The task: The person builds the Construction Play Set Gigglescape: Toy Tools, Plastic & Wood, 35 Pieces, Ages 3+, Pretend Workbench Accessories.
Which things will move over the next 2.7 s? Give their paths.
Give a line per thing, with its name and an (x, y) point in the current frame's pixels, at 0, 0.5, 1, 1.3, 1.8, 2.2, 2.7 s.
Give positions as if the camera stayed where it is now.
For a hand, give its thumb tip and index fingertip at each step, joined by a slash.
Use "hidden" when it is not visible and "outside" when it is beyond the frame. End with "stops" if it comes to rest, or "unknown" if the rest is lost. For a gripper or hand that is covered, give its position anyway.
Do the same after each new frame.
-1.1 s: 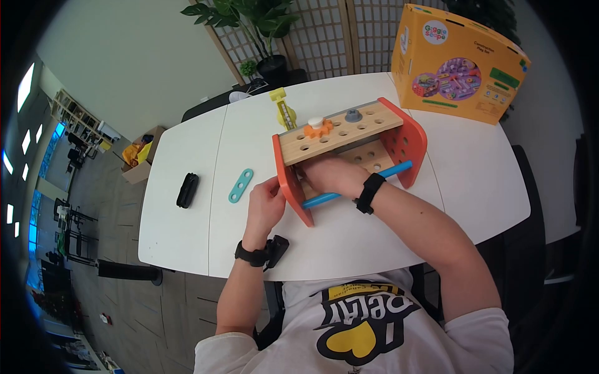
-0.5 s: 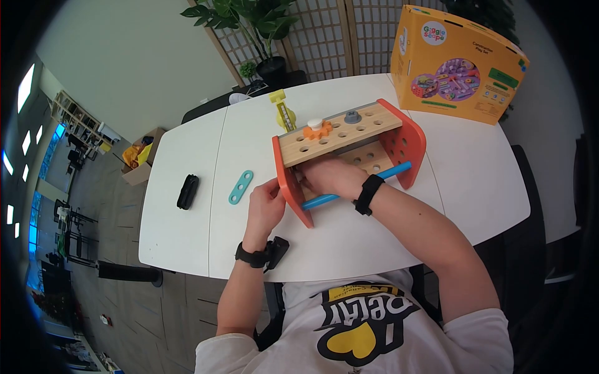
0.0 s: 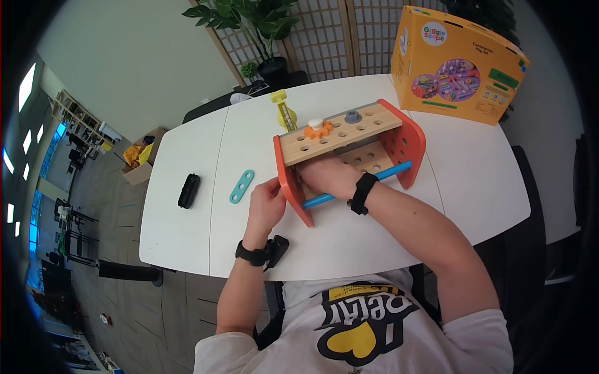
wooden toy workbench with orange sides: (348, 155) (333, 158) (338, 152) (331, 139) stops
teal three-hole strip: (241, 186) (241, 186) (241, 186) (241, 186) (241, 186) (243, 183) (248, 144)
left hand: (287, 186)/(288, 179) (265, 155)/(277, 167) (273, 151)/(282, 153) (274, 162)/(268, 132) (272, 181)/(270, 141) (239, 195)/(232, 182) (242, 162)/(241, 142)
right hand: (301, 172)/(298, 168) (373, 133)/(378, 123) (397, 110)/(390, 124) (401, 118)/(391, 98) (397, 144)/(386, 100) (390, 135)/(387, 101) (390, 131)/(385, 103)

